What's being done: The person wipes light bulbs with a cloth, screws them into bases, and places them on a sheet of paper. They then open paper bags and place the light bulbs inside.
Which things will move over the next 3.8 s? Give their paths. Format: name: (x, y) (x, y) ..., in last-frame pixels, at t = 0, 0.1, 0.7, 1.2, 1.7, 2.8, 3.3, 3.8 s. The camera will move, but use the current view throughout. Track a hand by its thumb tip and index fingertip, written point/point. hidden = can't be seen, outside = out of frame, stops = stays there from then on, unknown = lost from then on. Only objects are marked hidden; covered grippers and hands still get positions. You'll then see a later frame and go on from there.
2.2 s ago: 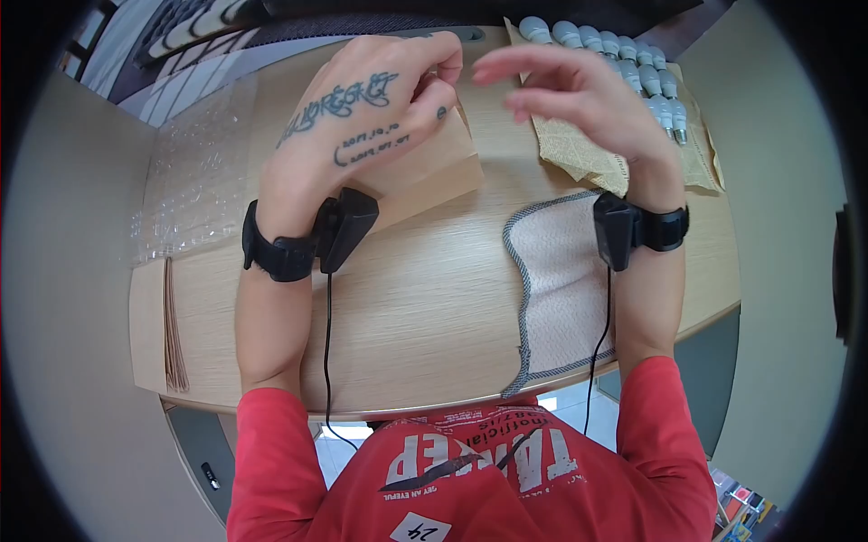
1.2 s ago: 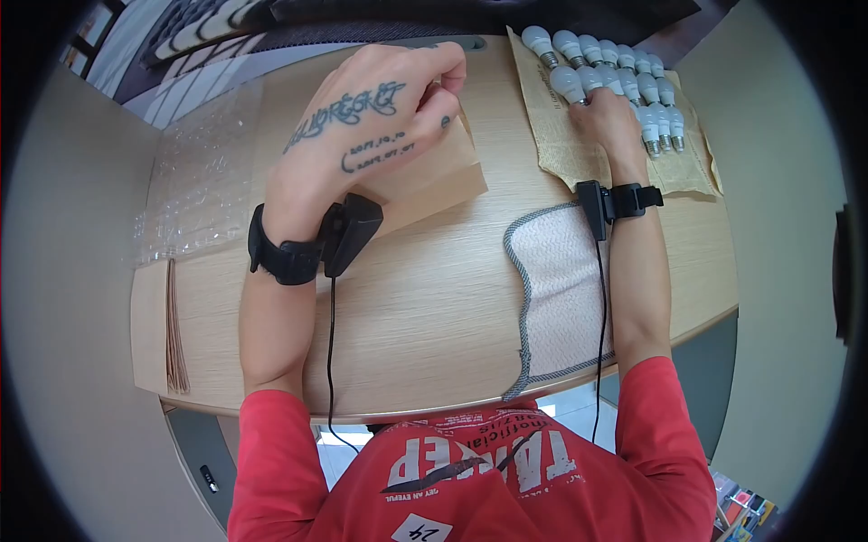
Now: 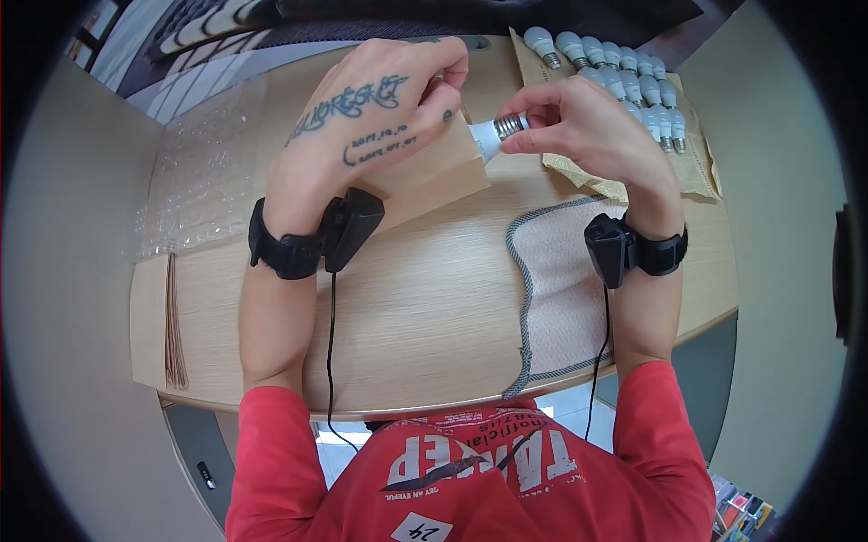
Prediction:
brown paper bag: (434, 171) (431, 173) (423, 182) (422, 178) (422, 173) (421, 109) (434, 107) (386, 115)
left hand: (437, 86)/(437, 80) (438, 88)/(438, 82) (441, 89)/(440, 84) (437, 86)/(435, 83) (435, 82)/(433, 79) (333, 31)/(340, 23) (322, 20)/(305, 18) (455, 235)/(459, 222)
right hand: (513, 147)/(515, 122) (509, 149)/(514, 123) (492, 162)/(451, 118) (490, 138)/(480, 107) (483, 152)/(488, 163) (526, 26)/(504, 34) (479, 151)/(472, 145) (464, 155)/(431, 145)

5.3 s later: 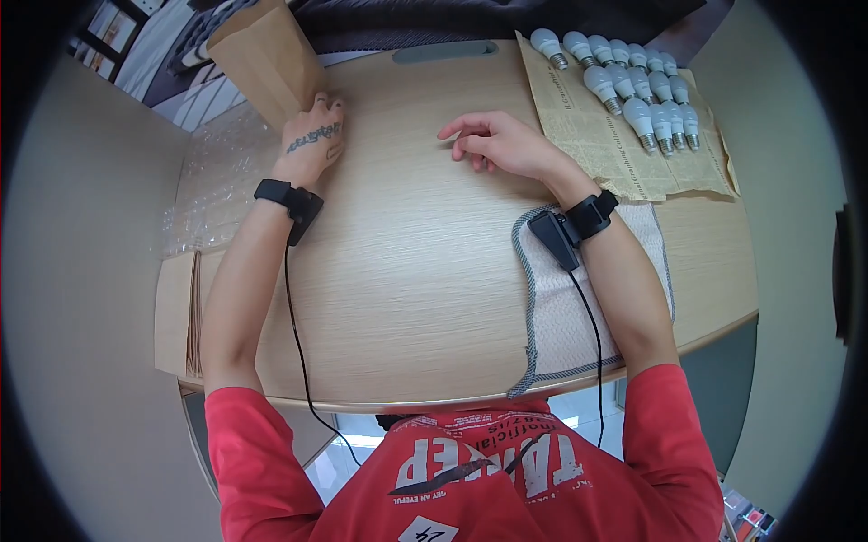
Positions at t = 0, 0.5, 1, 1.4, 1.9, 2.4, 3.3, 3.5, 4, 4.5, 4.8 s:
brown paper bag: (271, 65) (272, 62) (247, 45) stops
brown paper bag: (174, 314) (174, 314) (174, 314) (174, 314) (174, 314) (172, 306) (174, 272) (259, 196) (390, 75) (402, 86) (445, 124)
left hand: (332, 129)/(333, 110) (332, 128)/(333, 110) (337, 133)/(337, 116) (263, 186)/(256, 176) (186, 322)/(167, 310) (169, 321)/(165, 320) (140, 289)/(137, 284) (185, 217)/(184, 208) (312, 87)/(312, 86) (307, 86)/(309, 87) (351, 97)/(353, 96)
right hand: (467, 143)/(444, 141) (499, 107)/(485, 101) (592, 84)/(608, 63) (590, 95)/(607, 69) (588, 88)/(600, 65) (585, 82)/(596, 62) (572, 64)/(580, 49) (542, 58)/(538, 51) (514, 60)/(510, 56) (507, 69)/(492, 61) (506, 160)/(475, 124)

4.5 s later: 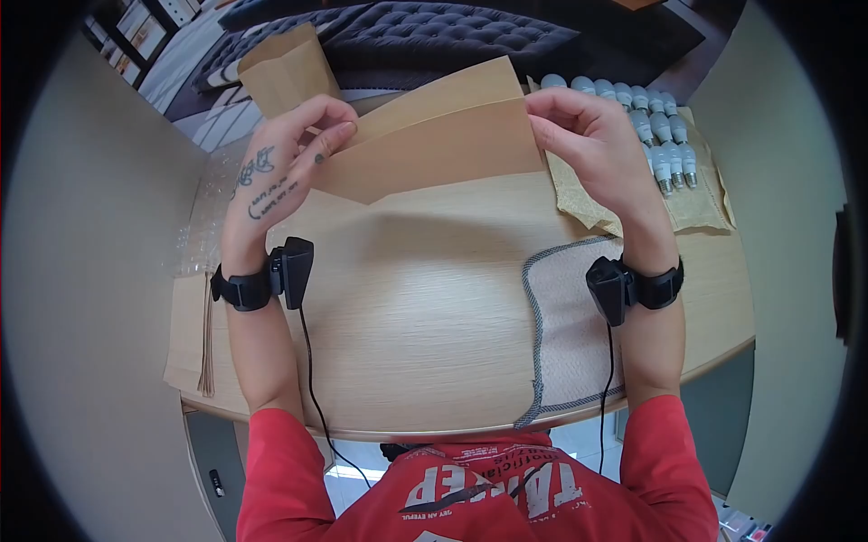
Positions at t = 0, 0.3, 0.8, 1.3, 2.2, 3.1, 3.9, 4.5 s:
brown paper bag: (434, 135) (470, 172) (468, 192) (491, 190) (487, 191) (474, 192) (441, 125) (483, 127)
left hand: (346, 126)/(347, 126) (386, 140)/(386, 139) (360, 97)/(349, 64) (395, 110)/(404, 91) (389, 109)/(404, 100) (381, 102)/(386, 115) (333, 94)/(344, 110) (371, 116)/(375, 120)
right hand: (524, 124)/(511, 115) (521, 205)/(494, 172) (548, 205)/(512, 186) (540, 199)/(502, 183) (544, 204)/(500, 194) (539, 212)/(491, 209) (479, 131)/(467, 132) (521, 91)/(495, 95)

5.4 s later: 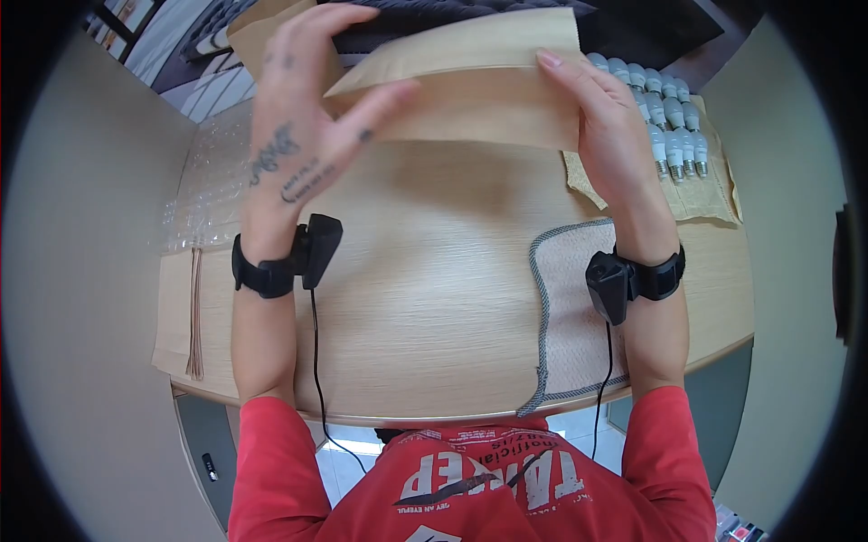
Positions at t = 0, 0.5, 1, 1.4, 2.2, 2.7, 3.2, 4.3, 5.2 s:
brown paper bag: (468, 81) (470, 119) (429, 97) (389, 104) (374, 121) (385, 106) (420, 161) (413, 226) (420, 235)
white light bulb: (621, 110) (621, 110) (621, 110) (621, 110) (621, 110) (621, 110) (621, 110) (550, 106) hidden
left hand: (411, 91)/(369, 13) (471, 180)/(479, 72) (457, 199)/(538, 173) (439, 188)/(469, 174) (429, 192)/(468, 163) (396, 157)/(413, 142) (304, 149)/(334, 138) (409, 124)/(430, 130) (418, 129)/(432, 118)
right hand: (552, 53)/(518, 55) (545, 51)/(496, 62) (568, 39)/(476, 53) (570, 45)/(474, 61) (535, 56)/(464, 71) (562, 43)/(498, 55) (638, 112)/(650, 114) (582, 73)/(561, 63) (537, 117)/(512, 89)

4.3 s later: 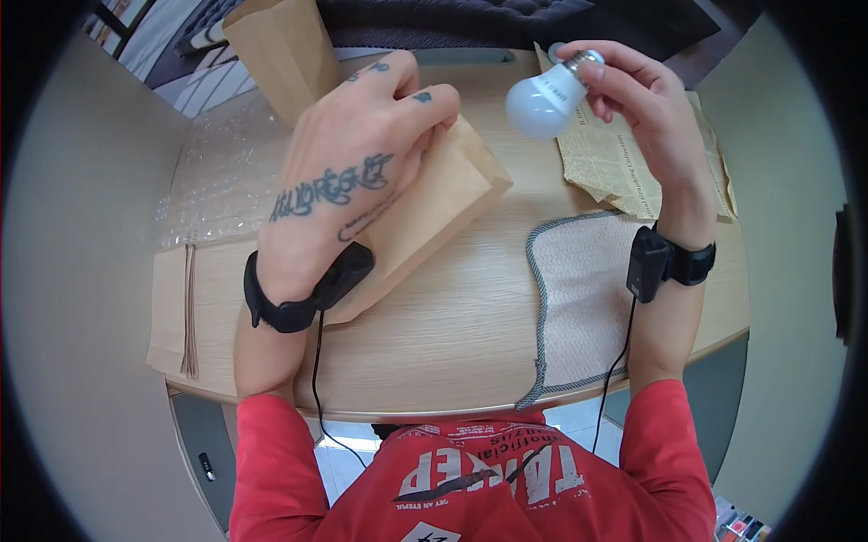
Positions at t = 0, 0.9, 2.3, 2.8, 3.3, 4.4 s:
white light bulb: hidden hidden (621, 134) (606, 103) (537, 78) hidden
right hand: (584, 66)/(562, 56) (539, 109)/(513, 81) (623, 152)/(625, 112) (609, 124)/(611, 91) (548, 96)/(545, 69) (620, 112)/(642, 85)

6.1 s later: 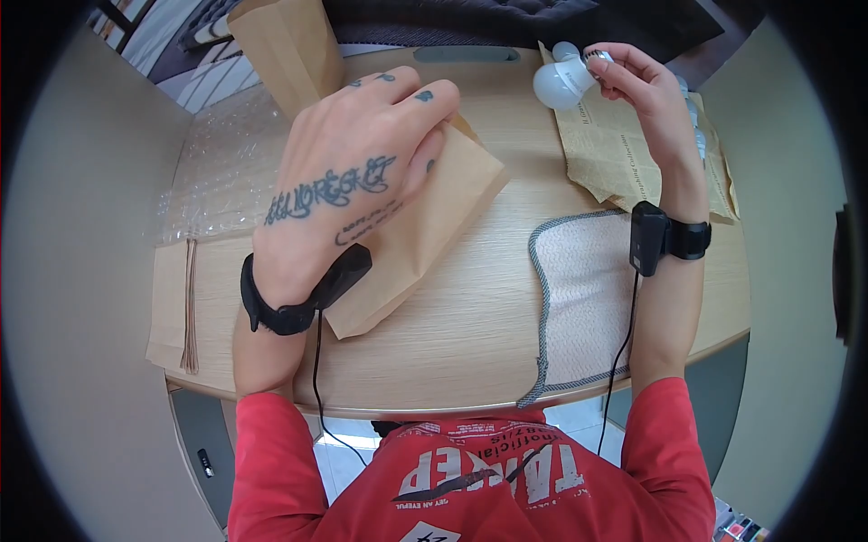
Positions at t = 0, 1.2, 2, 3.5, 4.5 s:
brown paper bag: hidden (413, 231) (469, 131) (327, 60) (244, 94)
right hand: (597, 63)/(586, 56) (495, 169)/(512, 181) (548, 44)/(523, 76) (385, 117)/(398, 98) (409, 132)/(417, 120)

